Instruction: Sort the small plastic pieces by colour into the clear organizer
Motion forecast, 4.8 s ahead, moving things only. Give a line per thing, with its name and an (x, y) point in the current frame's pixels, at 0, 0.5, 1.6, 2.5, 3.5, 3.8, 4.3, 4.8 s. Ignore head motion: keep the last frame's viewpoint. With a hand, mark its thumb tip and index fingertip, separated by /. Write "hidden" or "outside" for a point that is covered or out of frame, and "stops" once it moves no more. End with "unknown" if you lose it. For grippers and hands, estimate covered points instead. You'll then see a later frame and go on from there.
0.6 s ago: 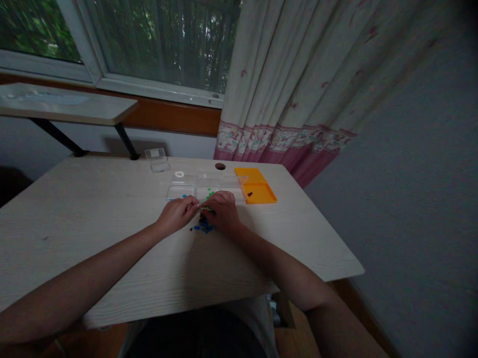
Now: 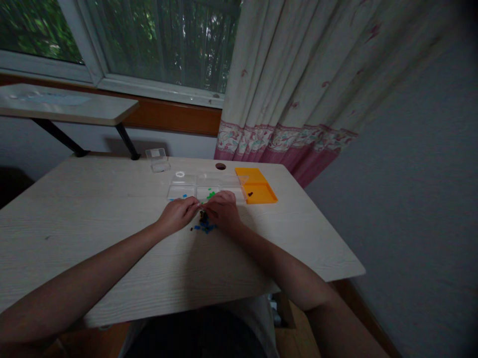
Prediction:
left hand: (199, 206)/(198, 209) (195, 209)/(200, 205) (196, 208)/(193, 207) (195, 217)/(197, 218) (197, 222)/(196, 223) (197, 210)/(196, 211) (199, 203)/(198, 208) (200, 204)/(198, 210)

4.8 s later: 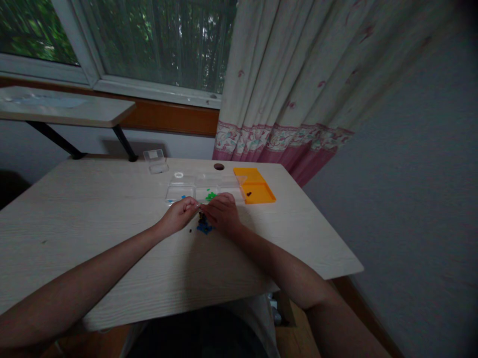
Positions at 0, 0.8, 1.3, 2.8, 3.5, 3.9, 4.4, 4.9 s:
right hand: (204, 211)/(200, 208) (206, 209)/(203, 206) (218, 194)/(218, 194) (217, 195)/(216, 195) (203, 213)/(202, 208) (203, 214)/(203, 210) (204, 213)/(201, 209) (206, 209)/(205, 207)

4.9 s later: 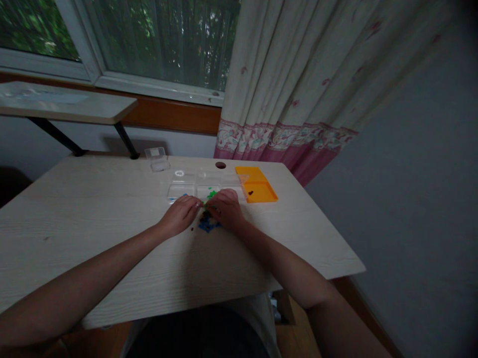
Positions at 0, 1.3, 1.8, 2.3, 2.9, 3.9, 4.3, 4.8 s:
right hand: (207, 207)/(207, 206) (219, 194)/(221, 192) (220, 193)/(220, 193) (221, 192)/(221, 194) (221, 188)/(221, 189) (219, 194)/(218, 193) stops

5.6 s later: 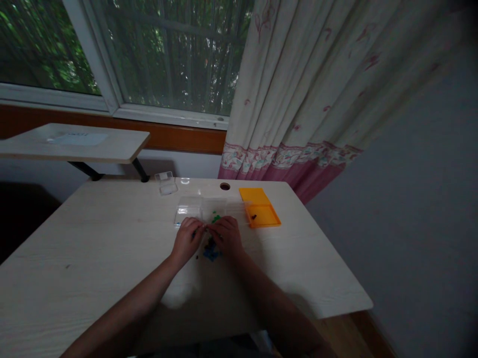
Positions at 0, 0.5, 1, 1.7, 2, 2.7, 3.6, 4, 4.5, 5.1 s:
right hand: (209, 230)/(207, 228) (227, 217)/(225, 217) (226, 218)/(224, 217) (226, 219)/(224, 218) (225, 219)/(224, 218) (215, 228)/(212, 222) (208, 231)/(207, 229) (227, 217)/(226, 216) stops

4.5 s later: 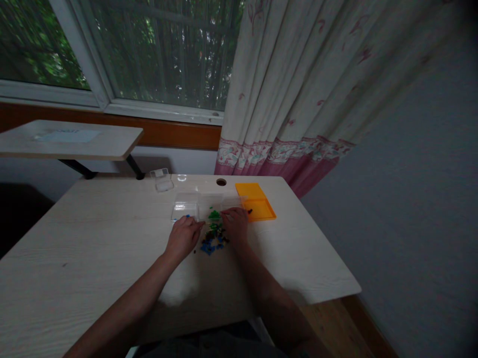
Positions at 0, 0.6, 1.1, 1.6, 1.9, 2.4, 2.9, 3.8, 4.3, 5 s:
left hand: (200, 228)/(205, 224) (199, 228)/(204, 223) (198, 229)/(204, 224) (197, 230)/(202, 225) (198, 229)/(204, 223) (198, 229)/(202, 223) (200, 230)/(201, 228) (201, 230)/(198, 231) (199, 223)/(199, 225) (201, 221)/(201, 226)
right hand: (223, 213)/(222, 213) (223, 213)/(222, 213) (222, 214)/(222, 213) (222, 214)/(222, 213) (222, 214)/(221, 213) (222, 214)/(221, 213) (222, 213)/(221, 212) (223, 213)/(221, 213) (218, 216)/(216, 215) (206, 225)/(203, 221)

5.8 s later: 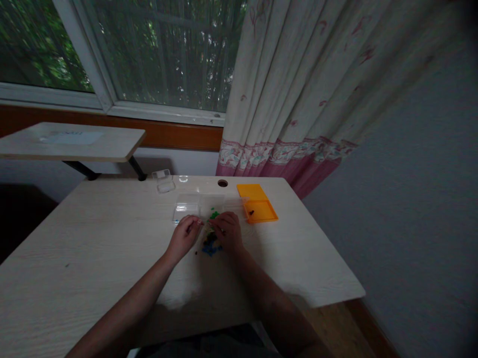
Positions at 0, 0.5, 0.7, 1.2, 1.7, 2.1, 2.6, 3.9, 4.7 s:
left hand: (200, 222)/(202, 226) (199, 222)/(200, 226) (198, 221)/(200, 225) (200, 223)/(201, 228) (200, 224)/(201, 227) (203, 230)/(206, 230) (206, 236)/(209, 233) (205, 234)/(206, 236) (204, 225)/(205, 228)
right hand: (212, 224)/(208, 222) (226, 214)/(223, 213) (226, 214)/(225, 213) (226, 216)/(224, 216) stops

